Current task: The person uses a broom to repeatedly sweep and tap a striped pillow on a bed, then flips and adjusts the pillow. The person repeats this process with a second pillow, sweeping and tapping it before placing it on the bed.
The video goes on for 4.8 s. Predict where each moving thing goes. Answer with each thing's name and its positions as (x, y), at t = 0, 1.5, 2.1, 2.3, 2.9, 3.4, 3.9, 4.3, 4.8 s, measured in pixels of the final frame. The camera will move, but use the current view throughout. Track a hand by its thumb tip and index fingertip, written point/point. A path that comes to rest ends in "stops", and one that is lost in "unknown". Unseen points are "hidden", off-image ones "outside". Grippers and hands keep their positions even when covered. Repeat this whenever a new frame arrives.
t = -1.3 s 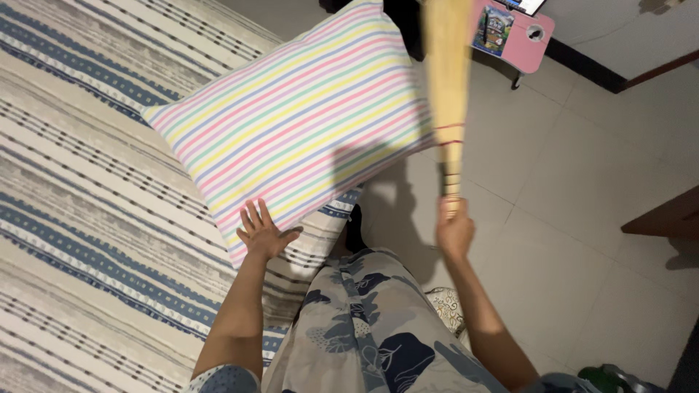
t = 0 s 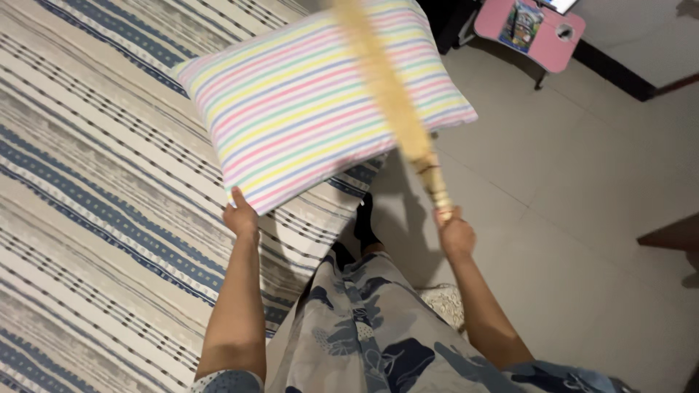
straw hand broom: (390, 93) outside outside (204, 3) (203, 28) stops
pastel striped pillow: (322, 104) (325, 97) (323, 91) (327, 95) (323, 100) (325, 88) (279, 64) (277, 108) (283, 79)
left hand: (236, 188)/(245, 197) (248, 181)/(244, 201) (256, 156)/(245, 182) (256, 160)/(248, 179) (259, 161)/(244, 182) (247, 208)/(270, 196) (170, 196)/(152, 170) (212, 231)/(152, 205) (322, 192)/(284, 173)
right hand: (437, 212)/(454, 218) (447, 119)/(463, 120) (326, 18)/(334, 0) (295, 12)/outside (289, 28)/(306, 29) (306, 38)/(320, 19) outside (398, 20)/outside (368, 103)/(362, 99)

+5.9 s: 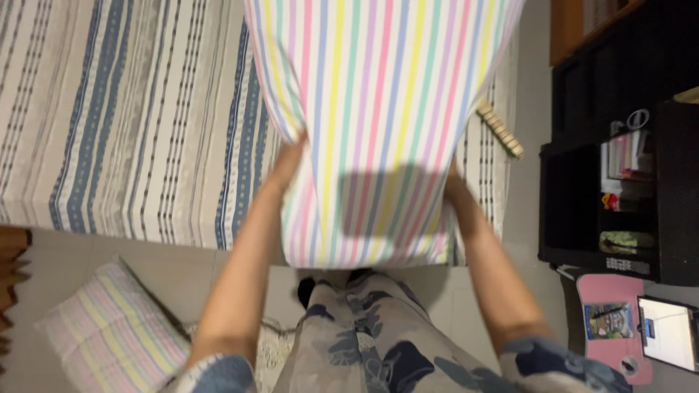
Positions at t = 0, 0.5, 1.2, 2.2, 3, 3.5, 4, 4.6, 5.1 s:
pastel striped pillow: (377, 126) (353, 153) (352, 144) (275, 168) outside outside outside outside outside
left hand: (305, 128)/(301, 120) (292, 194)/(284, 201) (331, 220)/(293, 222) (82, 168)/(87, 151) outside outside outside outside outside
right hand: (417, 153)/(422, 148) (425, 181)/(419, 182) (408, 204)/(409, 212) (413, 85)/(408, 85) outside outside outside outside outside

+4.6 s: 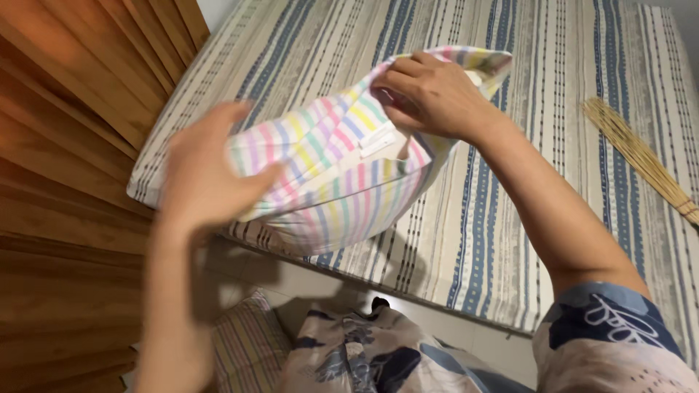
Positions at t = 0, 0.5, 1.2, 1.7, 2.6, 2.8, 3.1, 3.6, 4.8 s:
pastel striped pillow: (344, 164) (357, 169) (350, 159) (345, 157) (328, 158) (328, 159) (329, 151) (341, 165) (356, 163)
left hand: (278, 176)/(245, 112) (402, 143)/(347, 68) (367, 129)/(341, 59) (340, 141)/(317, 60) (288, 139)/(283, 127) (288, 147)/(280, 138) (235, 163)/(220, 151) (197, 157)/(178, 157) (310, 224)/(243, 173)
right hand: (386, 105)/(381, 91) (408, 94)/(400, 75) (474, 81)/(485, 63) (517, 43)/(517, 39) (380, 107)/(377, 96) (381, 132)/(387, 101) (446, 88)/(450, 77) (507, 69)/(510, 39) (533, 77)/(557, 55)

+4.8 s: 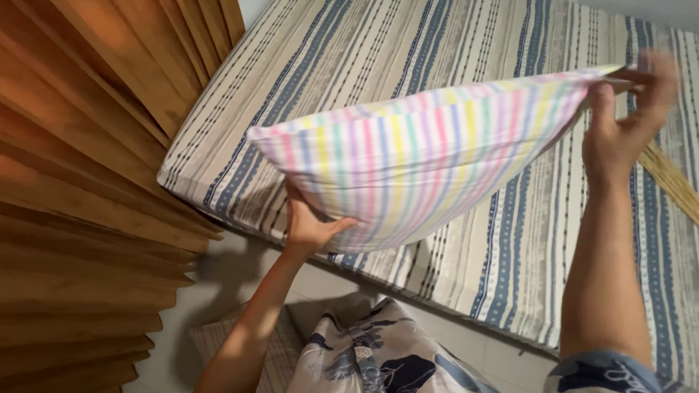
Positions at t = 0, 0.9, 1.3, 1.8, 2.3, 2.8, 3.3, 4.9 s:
pastel striped pillow: (410, 164) (410, 141) (398, 138) (379, 149) (396, 80) (365, 168) (371, 193) (409, 147)
left hand: (356, 221)/(294, 167) (329, 156)/(314, 131) (309, 133)/(302, 119) (304, 119)/(301, 98) (323, 46)/(324, 39) (280, 155)/(292, 155) (317, 209)/(321, 218) (356, 87)/(354, 89)
right hand: (601, 89)/(629, 69) (477, 132)/(468, 130) (466, 120)/(471, 114) (458, 158)/(461, 155) (488, 60)/(479, 63) (436, 181)/(427, 177) (424, 212)/(442, 222) (480, 147)/(512, 150)

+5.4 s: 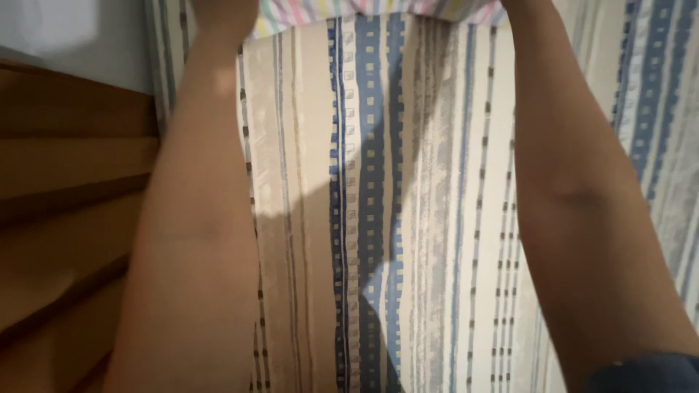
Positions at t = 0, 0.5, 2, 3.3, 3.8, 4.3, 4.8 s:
pastel striped pillow: (352, 21) (306, 11) outside hidden hidden hidden hidden

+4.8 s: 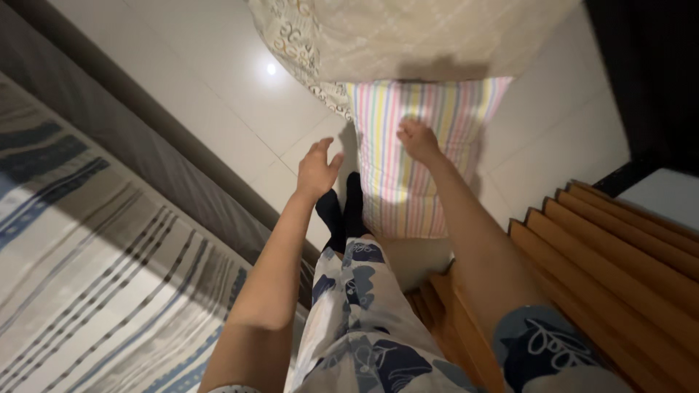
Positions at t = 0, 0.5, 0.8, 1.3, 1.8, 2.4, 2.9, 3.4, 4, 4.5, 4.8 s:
pastel striped pillow: (421, 158) (410, 145) (416, 164) (437, 183) (461, 209) (317, 169) outside outside outside outside outside
left hand: (341, 153)/(330, 138) (340, 157)/(331, 147) (349, 173)/(340, 165) (372, 213)/(362, 183) (374, 196)/(355, 170) outside/(157, 24) unknown
right hand: (399, 133)/(403, 127) (415, 137)/(424, 103) (414, 148)/(426, 141) (411, 197)/(418, 198) (417, 163)/(421, 163) (319, 46)/(342, 37) outside outside unknown

